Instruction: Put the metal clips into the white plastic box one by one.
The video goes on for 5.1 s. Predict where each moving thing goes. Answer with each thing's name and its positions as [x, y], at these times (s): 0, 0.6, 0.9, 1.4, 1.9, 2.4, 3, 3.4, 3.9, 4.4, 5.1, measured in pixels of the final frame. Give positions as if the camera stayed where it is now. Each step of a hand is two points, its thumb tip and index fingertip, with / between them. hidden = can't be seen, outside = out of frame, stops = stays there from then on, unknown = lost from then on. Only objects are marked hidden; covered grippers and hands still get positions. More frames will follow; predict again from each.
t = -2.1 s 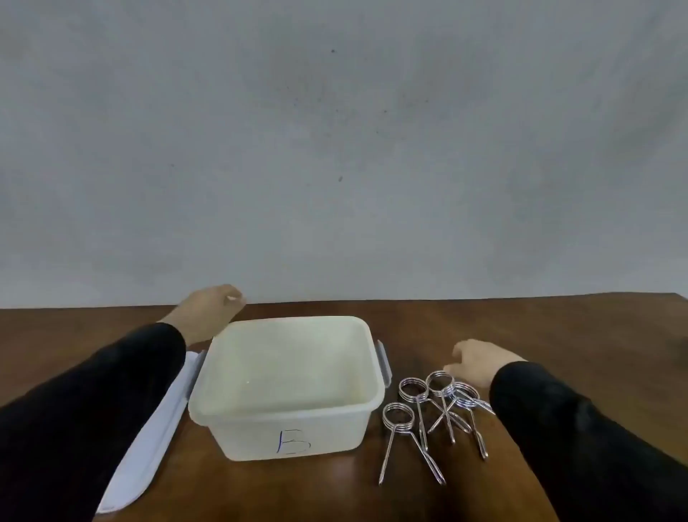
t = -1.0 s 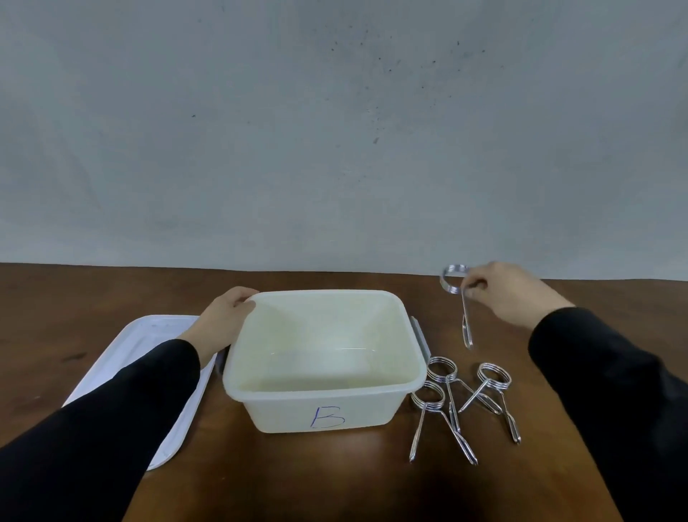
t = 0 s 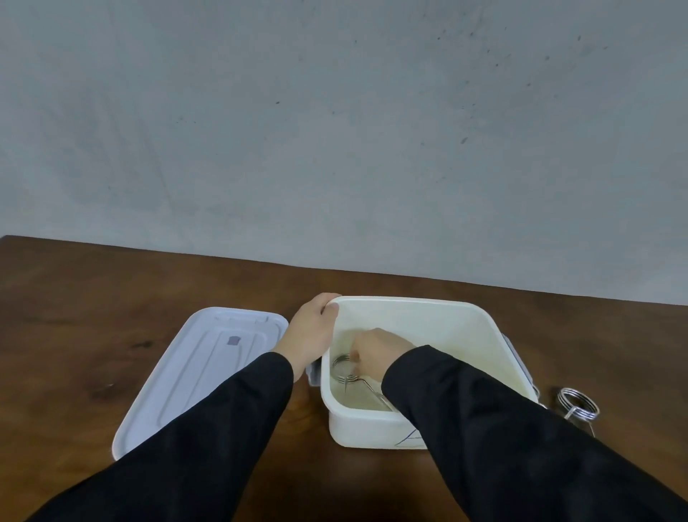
metal spring clip: [581, 420] [581, 420] [572, 414] [540, 275] [353, 368] stops
metal spring clip: [534, 405] [534, 405] [534, 405] [534, 405] [534, 405] [534, 405] [534, 405] [532, 402] [576, 319] [442, 362] [439, 382]
right hand: [354, 360]/[356, 361] [574, 401]/[599, 406] [559, 405]/[581, 415] [523, 272]/[539, 282] [343, 367]/[352, 354] [336, 369]/[345, 358] [548, 352]/[550, 357] [523, 403]/[526, 401] [568, 316]/[574, 329] [431, 352]/[451, 358] [514, 283]/[516, 306]

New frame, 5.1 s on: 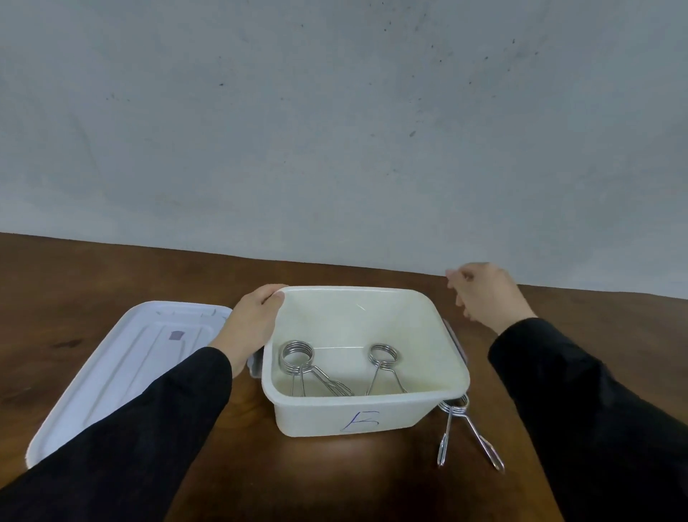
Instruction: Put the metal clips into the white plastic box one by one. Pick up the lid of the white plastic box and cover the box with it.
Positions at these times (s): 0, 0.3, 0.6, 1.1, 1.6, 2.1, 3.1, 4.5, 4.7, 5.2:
metal spring clip: [456, 415] [456, 415] [458, 417] [515, 341] [388, 346] [386, 360] [380, 369] hidden hidden hidden
white plastic box lid: [132, 371] [132, 371] [132, 371] [132, 371] [132, 371] [132, 371] [148, 381] [371, 325] [366, 340] [366, 343]
left hand: [279, 289]/[294, 286] [280, 291]/[296, 288] [281, 292]/[296, 289] [280, 292]/[296, 288] [278, 291]/[294, 287] [276, 289]/[292, 285] [206, 440]/[194, 434] [294, 290]/[295, 298] [287, 304]/[291, 321] [304, 330]/[294, 332]
right hand: [454, 271]/[455, 293] [462, 394]/[469, 394] [447, 412]/[465, 416] [504, 335]/[514, 348] [377, 332]/[397, 340] [378, 349]/[392, 347] [251, 480]/[279, 500] [453, 323]/[446, 330] [442, 332]/[436, 337] [442, 334]/[437, 337]

